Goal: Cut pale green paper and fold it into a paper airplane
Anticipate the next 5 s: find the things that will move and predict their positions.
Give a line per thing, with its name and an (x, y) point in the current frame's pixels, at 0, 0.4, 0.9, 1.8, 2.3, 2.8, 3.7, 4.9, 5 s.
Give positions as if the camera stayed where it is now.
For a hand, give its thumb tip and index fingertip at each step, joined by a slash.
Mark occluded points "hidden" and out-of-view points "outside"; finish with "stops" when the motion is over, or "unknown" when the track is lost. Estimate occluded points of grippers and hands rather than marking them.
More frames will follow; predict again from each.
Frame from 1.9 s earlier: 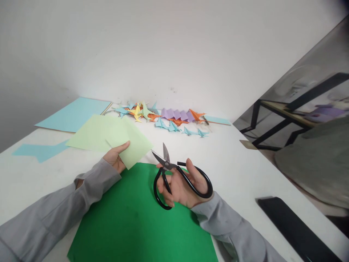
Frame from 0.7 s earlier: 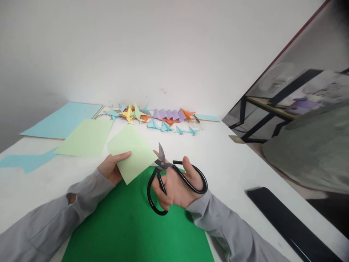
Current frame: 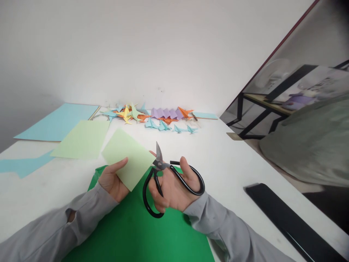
small pale green paper sheet: (128, 158) (128, 158) (126, 154) (126, 153) (123, 150) (122, 148) (123, 150) (123, 152) (125, 152)
left hand: (129, 159)/(135, 151) (134, 159)/(135, 150) (134, 157)/(132, 146) (134, 161)/(132, 144) (133, 158)/(130, 143) (131, 156)/(127, 141) (132, 160)/(130, 143) (133, 162)/(132, 148) (133, 163)/(134, 149)

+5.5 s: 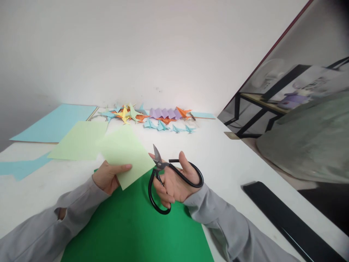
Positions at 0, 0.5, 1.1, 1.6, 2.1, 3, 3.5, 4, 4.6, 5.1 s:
small pale green paper sheet: (125, 155) (126, 155) (128, 158) (129, 163) (129, 161) (128, 159) (128, 158) (126, 157) (128, 160) (130, 164)
left hand: (134, 164)/(134, 148) (134, 163)/(133, 148) (136, 167)/(137, 150) (130, 158)/(133, 146) (132, 159)/(130, 144) (133, 160)/(127, 145) (132, 159)/(127, 143) (132, 159)/(126, 143) (133, 160)/(130, 147) (133, 165)/(135, 154)

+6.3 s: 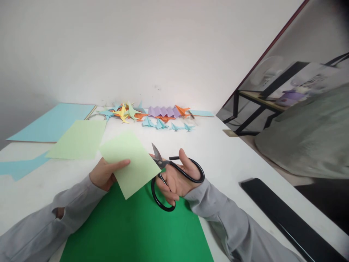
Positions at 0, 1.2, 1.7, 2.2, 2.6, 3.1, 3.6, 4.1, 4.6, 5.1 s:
small pale green paper sheet: (129, 163) (129, 164) (130, 165) (133, 171) (133, 167) (137, 176) (139, 183) stops
left hand: (132, 158)/(132, 148) (131, 156)/(132, 144) (131, 155)/(132, 145) (134, 161)/(135, 150) (133, 159)/(132, 148) (135, 165)/(139, 154) (130, 163)/(139, 155) (129, 166)/(136, 152) (132, 163)/(139, 152) (131, 161)/(136, 157)
right hand: (177, 148)/(145, 157) (178, 147)/(145, 158) (177, 148)/(145, 156) (175, 150)/(143, 160) (179, 147)/(146, 154) (177, 148)/(146, 156) (179, 149)/(146, 167) (179, 150)/(145, 167) (178, 149)/(149, 174) (179, 149)/(150, 182)

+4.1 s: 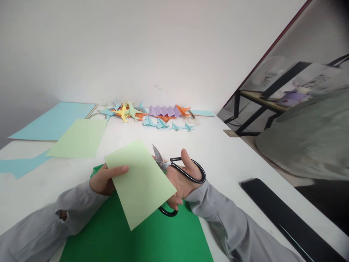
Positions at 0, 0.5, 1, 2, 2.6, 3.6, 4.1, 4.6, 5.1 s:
left hand: (130, 165)/(137, 152) (133, 162)/(139, 151) (132, 160)/(136, 156) (129, 161)/(136, 157) (130, 160)/(134, 167) (128, 157)/(134, 153) (128, 156)/(134, 150) (130, 159)/(137, 153) (130, 157)/(133, 151)
right hand: (179, 149)/(145, 166) (178, 149)/(149, 173) (179, 149)/(150, 181) (182, 153)/(146, 178) (180, 150)/(145, 167) (179, 149)/(144, 163) (179, 147)/(148, 154) (179, 148)/(145, 163) (180, 147)/(146, 155)

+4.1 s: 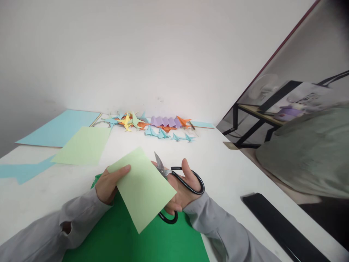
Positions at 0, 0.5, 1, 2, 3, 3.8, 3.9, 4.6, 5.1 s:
black-handled scissors: (173, 182) (174, 186) (173, 181) (173, 183) (174, 181) (172, 181) (172, 181) (179, 169) (197, 160)
small pale green paper sheet: (141, 187) (141, 195) (142, 190) (144, 200) (146, 200) (148, 206) (149, 208) (144, 197) (143, 194)
left hand: (132, 165)/(137, 159) (134, 168)/(139, 162) (133, 166)/(136, 160) (137, 172)/(142, 169) (136, 172)/(141, 169) (140, 175)/(144, 174) (141, 177)/(145, 176) (139, 173)/(141, 172) (138, 173)/(141, 173)
right hand: (181, 158)/(150, 164) (181, 159)/(148, 173) (182, 158)/(149, 164) (181, 158)/(148, 167) (179, 159)/(149, 167) (184, 157)/(149, 164) (184, 158)/(149, 165) (173, 159)/(171, 155) (190, 160)/(194, 152)

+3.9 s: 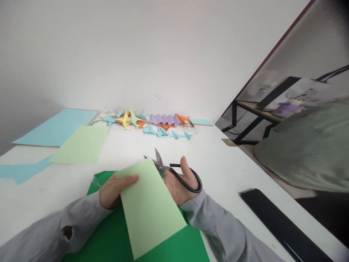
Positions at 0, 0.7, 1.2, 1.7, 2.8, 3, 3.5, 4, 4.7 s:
black-handled scissors: (170, 179) (177, 167) (196, 157) stops
small pale green paper sheet: (148, 205) (143, 195) (142, 192) (137, 205) (144, 197) (142, 191) (145, 189) (148, 173) (155, 178)
small pale green paper sheet: hidden hidden hidden hidden (140, 192) (139, 187) (132, 175) (89, 148) (89, 148)
left hand: (140, 175)/(144, 174) (137, 171)/(140, 170) (137, 171)/(140, 171) (141, 185)/(138, 182) (138, 171)/(137, 175) (134, 164)/(135, 171) (126, 155)/(128, 163) (80, 140)/(52, 129) (139, 172)/(135, 147)
right hand: (182, 155)/(148, 163) (171, 157)/(170, 153) (188, 157)/(193, 149) (194, 156)/(197, 151) (160, 169)/(157, 172) (163, 164)/(162, 171) (160, 165)/(164, 174) (165, 158)/(167, 168) (169, 157)/(169, 164)

